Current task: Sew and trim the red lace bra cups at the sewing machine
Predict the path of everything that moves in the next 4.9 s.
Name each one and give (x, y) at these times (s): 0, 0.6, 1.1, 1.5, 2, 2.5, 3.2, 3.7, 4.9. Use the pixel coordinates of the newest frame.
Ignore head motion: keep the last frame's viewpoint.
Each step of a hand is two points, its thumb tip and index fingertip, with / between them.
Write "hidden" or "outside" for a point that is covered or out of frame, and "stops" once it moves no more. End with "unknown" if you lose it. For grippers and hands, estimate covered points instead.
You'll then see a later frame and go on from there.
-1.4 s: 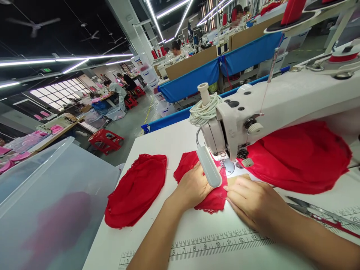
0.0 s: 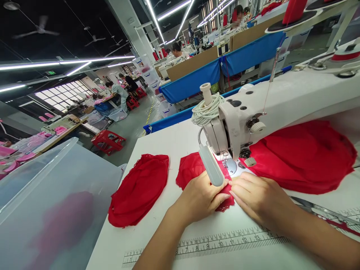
red lace bra cup: (205, 180) (204, 178) (204, 174) (203, 174) (202, 174) (200, 174) (206, 236) (204, 226) (206, 201)
left hand: (228, 193)/(227, 186) (229, 192)/(224, 186) (226, 188)/(223, 182) (220, 183)/(222, 182) (220, 182)/(223, 179) (219, 185)/(224, 180) (189, 198)/(195, 195) (189, 177)/(191, 179) (214, 176)/(216, 180)
right hand: (236, 191)/(239, 201) (236, 187)/(236, 195) (236, 187)/(236, 194) (236, 187)/(236, 194) (236, 187)/(231, 190) (236, 187)/(232, 191) (234, 192)/(228, 193) (222, 202)/(226, 208) (233, 185)/(232, 183)

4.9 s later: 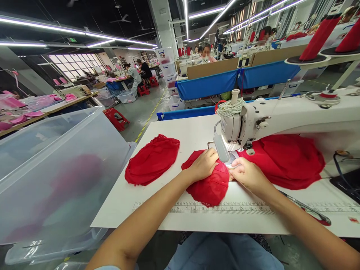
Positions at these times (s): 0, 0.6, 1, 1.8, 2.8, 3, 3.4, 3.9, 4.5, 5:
red lace bra cup: (206, 178) (208, 173) (208, 172) (207, 172) (209, 166) stops
right hand: (231, 170)/(229, 169) (237, 173)/(227, 170) (236, 174)/(227, 173) (239, 174)/(228, 173) (239, 176)/(228, 176) (238, 176)/(229, 177) (238, 175)/(229, 176) (240, 169)/(233, 165) (237, 167)/(234, 168) (237, 167)/(231, 168)

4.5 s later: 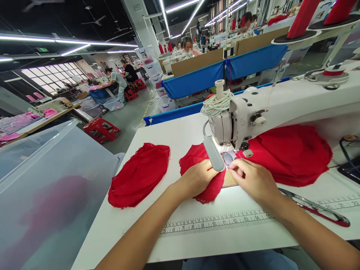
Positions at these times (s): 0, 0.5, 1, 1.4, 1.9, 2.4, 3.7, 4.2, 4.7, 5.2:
left hand: (217, 173)/(222, 176) (218, 179)/(221, 172) (226, 182)/(220, 177) (226, 180)/(221, 175) (217, 174)/(225, 179) (219, 178)/(223, 178) (222, 190)/(222, 182) (219, 174)/(220, 174) (228, 183)/(222, 172) (228, 183)/(218, 178)
right hand: (236, 171)/(233, 172) (235, 171)/(230, 172) (230, 173)/(226, 176) (227, 175)/(224, 180) (233, 177)/(230, 178) (229, 175)/(226, 180) (230, 178)/(227, 182) (231, 180)/(231, 188) stops

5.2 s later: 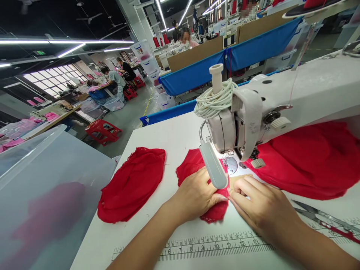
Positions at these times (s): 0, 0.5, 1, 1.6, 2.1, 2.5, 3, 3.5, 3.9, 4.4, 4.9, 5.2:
left hand: (232, 200)/(221, 189) (234, 205)/(228, 178) (235, 211)/(224, 185) (236, 211)/(224, 186) (228, 196)/(223, 184) (224, 194)/(222, 188) (234, 207)/(223, 188) (236, 208)/(223, 188) (239, 217)/(228, 184) (241, 213)/(229, 177) (241, 209)/(230, 176) (243, 212)/(230, 174)

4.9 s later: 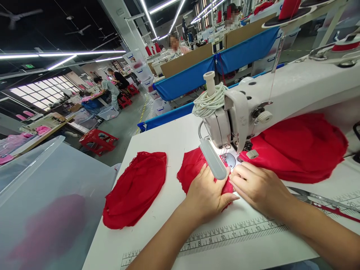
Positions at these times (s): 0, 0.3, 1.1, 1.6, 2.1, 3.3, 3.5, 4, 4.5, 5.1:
left hand: (242, 197)/(230, 170) (244, 200)/(230, 169) (244, 196)/(229, 167) (236, 189)/(226, 176) (225, 181)/(226, 179) (234, 188)/(226, 180) (235, 188)/(226, 180) (236, 188)/(227, 179) (236, 189)/(224, 178) (237, 193)/(227, 181)
right hand: (235, 179)/(240, 188) (235, 178)/(241, 188) (238, 176)/(240, 185) (239, 175)/(242, 185) (239, 174)/(237, 182) (240, 174)/(241, 184) (239, 174)/(240, 183) (238, 173)/(241, 182) (239, 171)/(238, 178) (241, 169)/(231, 171)

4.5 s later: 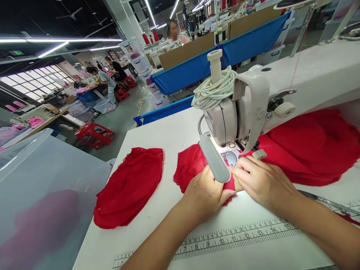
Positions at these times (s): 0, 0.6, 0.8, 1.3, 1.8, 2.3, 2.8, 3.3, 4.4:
left hand: (238, 191)/(225, 178) (238, 196)/(227, 181) (238, 196)/(227, 182) (238, 194)/(228, 179) (236, 193)/(227, 182) (236, 193)/(226, 184) (237, 195)/(227, 183) (237, 195)/(228, 180) (237, 198)/(227, 182)
right hand: (242, 171)/(240, 179) (244, 169)/(232, 170) (243, 167)/(234, 165) (240, 166)/(234, 166) (236, 163)/(233, 169) (234, 163)/(230, 167) (236, 164)/(231, 165) (236, 163)/(233, 170) (244, 166)/(235, 172)

